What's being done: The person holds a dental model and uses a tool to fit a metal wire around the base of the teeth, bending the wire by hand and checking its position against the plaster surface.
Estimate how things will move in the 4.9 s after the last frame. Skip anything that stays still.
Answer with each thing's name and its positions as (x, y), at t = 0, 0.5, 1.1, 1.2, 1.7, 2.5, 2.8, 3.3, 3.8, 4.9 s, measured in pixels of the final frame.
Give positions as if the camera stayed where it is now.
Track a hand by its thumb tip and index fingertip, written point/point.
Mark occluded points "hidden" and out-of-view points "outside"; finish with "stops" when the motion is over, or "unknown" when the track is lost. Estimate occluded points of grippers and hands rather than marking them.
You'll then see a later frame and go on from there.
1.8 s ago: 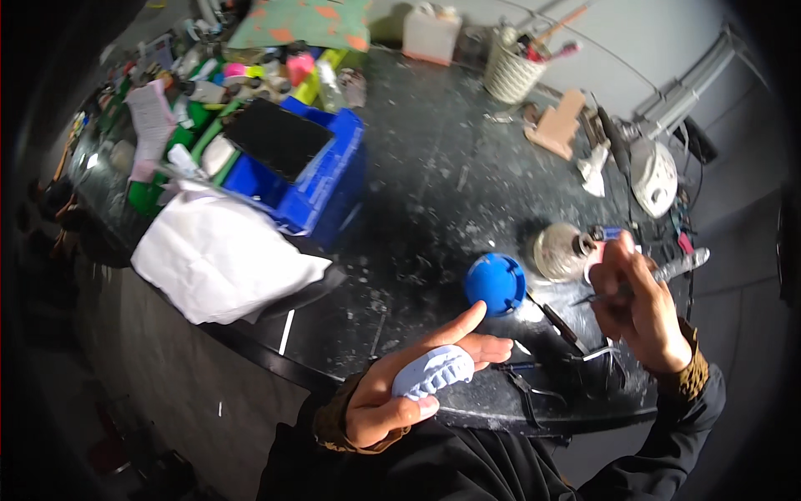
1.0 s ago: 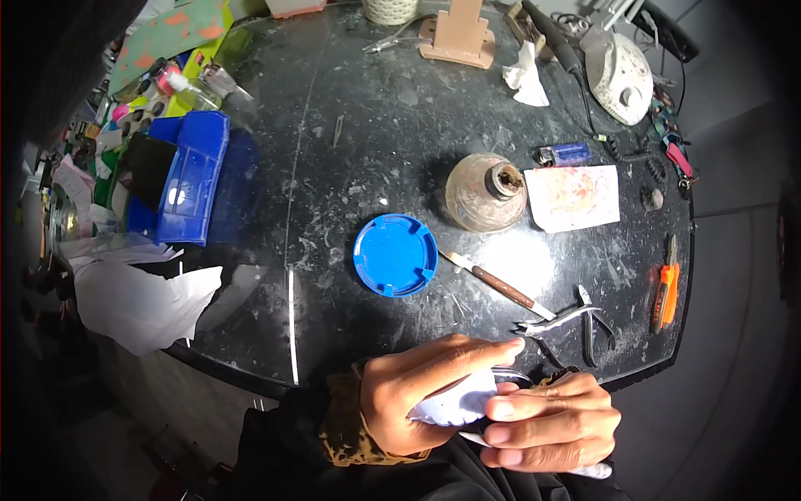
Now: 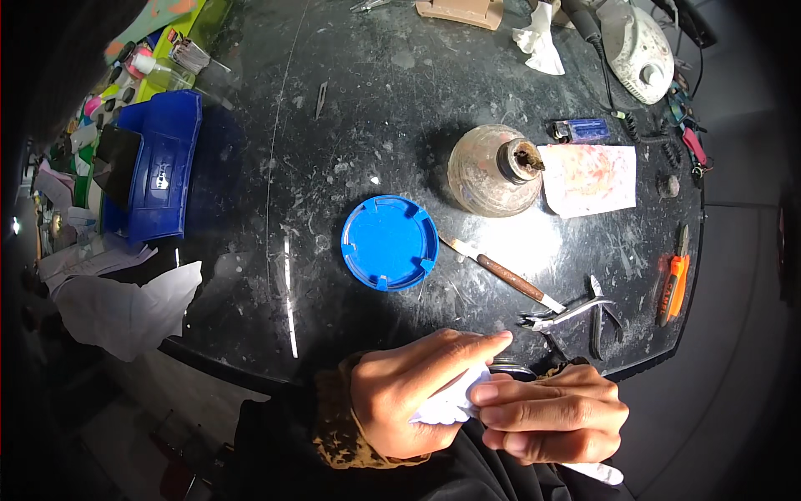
pale blue plaster dental model: (451, 400) (450, 398) (448, 394) (447, 396) (444, 384) (444, 378) (448, 374) (449, 374) (431, 354) (253, 339)
flat steel scalpel: (582, 468) (582, 461) (569, 456) (569, 458) (574, 408) (568, 422) (560, 436) (550, 436) (628, 399) (609, 250)
left hand: (458, 392)/(500, 323) (458, 388)/(498, 327) (454, 387)/(494, 328) (454, 387)/(492, 327) (472, 379)/(496, 333) (467, 376)/(487, 328) (480, 372)/(487, 324) (480, 372)/(486, 319) (480, 388)/(494, 345) (233, 328)/(260, 270)
right hand: (483, 435)/(510, 441) (485, 437)/(503, 435) (471, 423)/(500, 426) (469, 420)/(504, 423) (492, 406)/(534, 389) (474, 414)/(532, 404) (474, 415)/(522, 412) (468, 411)/(527, 414) (650, 372)/(634, 372) (467, 336)/(470, 313)

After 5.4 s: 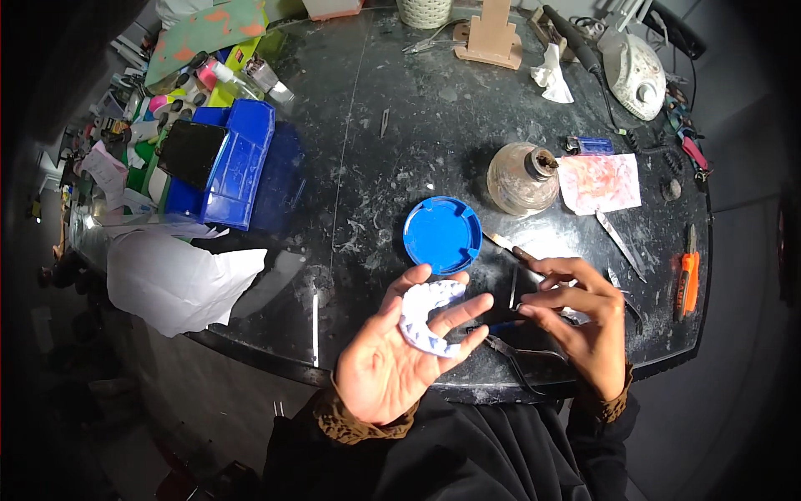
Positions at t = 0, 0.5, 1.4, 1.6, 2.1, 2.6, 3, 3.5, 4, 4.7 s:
pale blue plaster dental model: (419, 314) (498, 298) (493, 284) (484, 283) (488, 287) (489, 287) (495, 295) (532, 337) stops
bent metal wire: (513, 291) hidden hidden hidden hidden hidden hidden hidden (555, 335) (563, 339)
left hand: (394, 297)/(434, 258) (489, 303)/(497, 244) (484, 301)/(484, 246) (480, 306)/(488, 259) (478, 309)/(493, 263) (484, 309)/(497, 262) (488, 320)/(502, 263) (515, 372)/(535, 300) (509, 360)/(528, 306) (510, 363)/(528, 312)
right hand: (531, 317)/(531, 302) (504, 362)/(519, 342) (522, 318)/(541, 286) (526, 308)/(537, 281) (525, 306)/(540, 260) (528, 308)/(545, 258) (518, 345)/(611, 229) (514, 369)/(656, 243) (516, 361)/(656, 228) (515, 360)/(668, 230)

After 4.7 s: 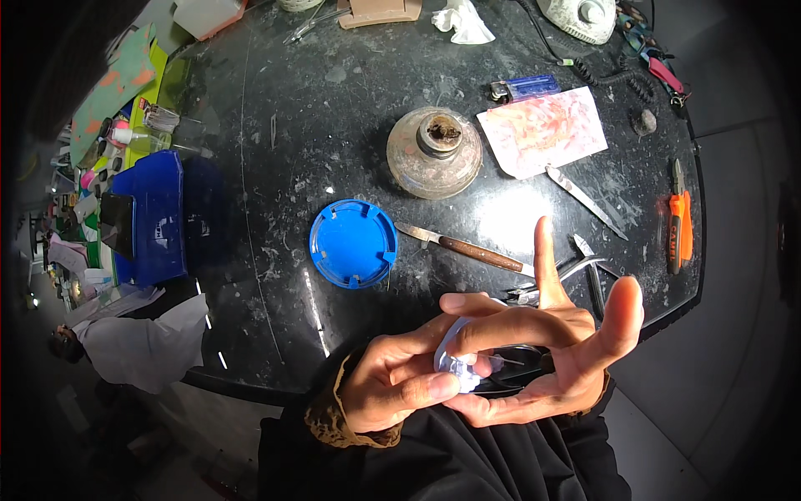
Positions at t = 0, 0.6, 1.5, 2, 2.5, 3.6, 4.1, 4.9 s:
pale blue plaster dental model: (456, 363) (458, 360) (408, 305) (410, 297) (405, 302) (397, 296) (387, 296) (489, 430)
bent metal wire: (498, 362) (500, 361) (424, 277) (426, 268) (428, 272) hidden hidden (566, 418)
left hand: (443, 387)/(472, 312) (447, 381)/(475, 311) (392, 320)/(420, 261) (388, 321)/(425, 257) (384, 321)/(417, 261) (380, 313)/(407, 248) (353, 313)/(385, 257) (483, 451)/(468, 349)
right hand: (447, 384)/(634, 232) (452, 383)/(641, 235) (447, 342)/(449, 323) (446, 335)/(451, 320) (450, 335)/(450, 299) (437, 336)/(433, 328) (450, 334)/(423, 320) (557, 441)/(538, 434)

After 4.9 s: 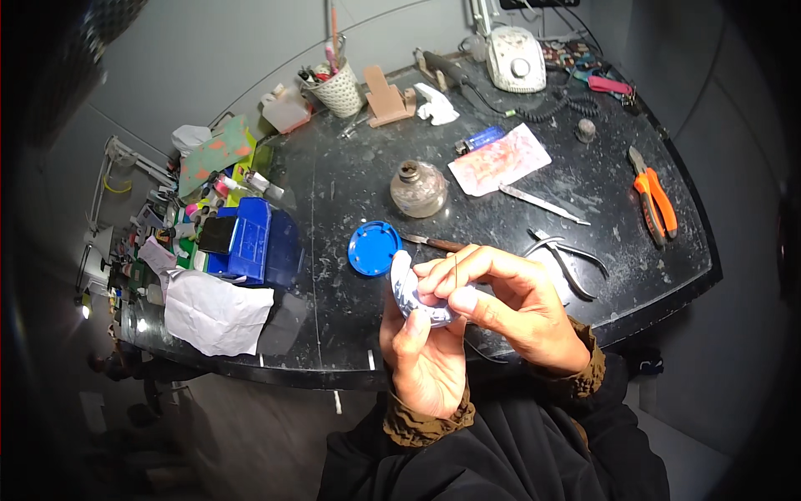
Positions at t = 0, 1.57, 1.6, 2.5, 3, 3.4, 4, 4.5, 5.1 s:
pale blue plaster dental model: (411, 294) (364, 322) (355, 321) (352, 310) stops
bent metal wire: (456, 276) (485, 360) (476, 361) (437, 393) (419, 390) (424, 395) (437, 401) (433, 400) (431, 390)
steel orthodontic pliers: (533, 250) (533, 250) (533, 250) (533, 250) (512, 280) (462, 385) (456, 389) (449, 389) (510, 288)
left hand: (409, 315)/(409, 259) (360, 324)/(363, 292) (353, 322)/(353, 293) (428, 402)/(432, 393) (409, 393)/(402, 378) (409, 401)/(400, 391) (418, 406)/(407, 397) (411, 407)/(410, 394) (411, 390)/(411, 387)
right hand: (458, 303)/(439, 291) (500, 341)/(476, 342) (493, 342)/(469, 342) (449, 381)/(440, 388) (536, 289)/(533, 280) (483, 396)/(493, 378) (483, 396)/(495, 379) (474, 397)/(494, 383) (536, 308)/(530, 292)

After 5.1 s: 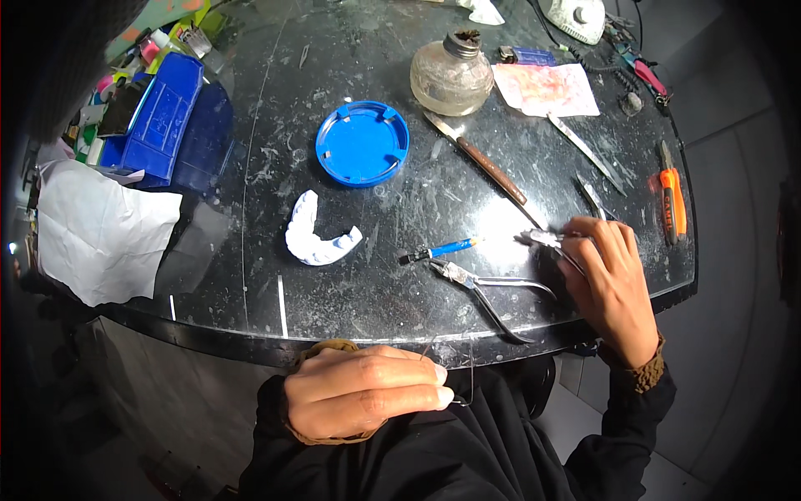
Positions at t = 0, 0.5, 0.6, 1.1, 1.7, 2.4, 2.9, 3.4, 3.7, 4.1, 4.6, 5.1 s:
pale blue plaster dental model: (312, 240) (312, 240) (312, 240) (325, 277) (422, 338) (417, 342) (415, 345) (457, 378) (472, 391) (476, 390) (435, 356) (419, 342)
bent metal wire: (469, 395) (487, 393) (482, 390) (475, 404) (417, 334) (417, 323) (419, 336) (471, 373) (497, 390) (499, 385) (423, 342) (406, 328)
steel orthodontic pliers: (553, 243) (558, 223) stops
left hand: (430, 394)/(434, 391) (442, 399)/(458, 386) (433, 385)/(421, 345) (367, 305)/(306, 244) (380, 345)/(398, 275) (379, 374)/(419, 313) (384, 392)/(418, 313) (436, 413)/(458, 327) (442, 422)/(473, 343) (444, 413)/(471, 341) (405, 382)/(446, 307) (382, 371)/(427, 301)
right hand: (567, 273)/(571, 253) (501, 372)/(495, 361) (502, 360)/(499, 348) (494, 373)/(489, 366) (449, 354)/(451, 347) (441, 352)/(453, 343) (434, 378)/(450, 355) (448, 431)/(570, 354) (450, 413)/(532, 385) (468, 397)/(535, 366) (462, 420)/(577, 295) (429, 384)/(442, 371)

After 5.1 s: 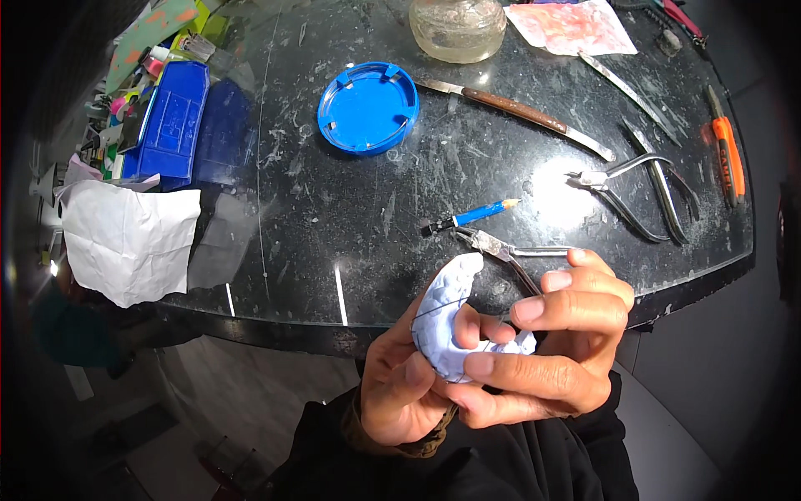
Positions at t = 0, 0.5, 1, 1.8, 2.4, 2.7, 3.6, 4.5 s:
pale blue plaster dental model: (442, 332) (459, 356) (471, 430) (470, 406) (461, 400) (462, 398) (479, 417) (473, 392)
bent metal wire: (432, 313) (470, 382) (513, 459) (508, 438) (508, 436) (508, 434) (482, 423) (463, 436)
left hand: (399, 365)/(461, 280) (416, 389)/(489, 302) (441, 452)/(490, 439) (453, 431)/(446, 385) (482, 445)/(451, 400) (480, 438)/(450, 397) (474, 430)/(454, 405) (466, 405)/(447, 388)
right hand: (452, 382)/(464, 372) (489, 447)/(707, 320) (483, 442)/(650, 402) (491, 409)/(686, 351) (484, 417)/(731, 374) (482, 384)/(734, 333) (463, 423)/(513, 359) (476, 390)/(538, 315)

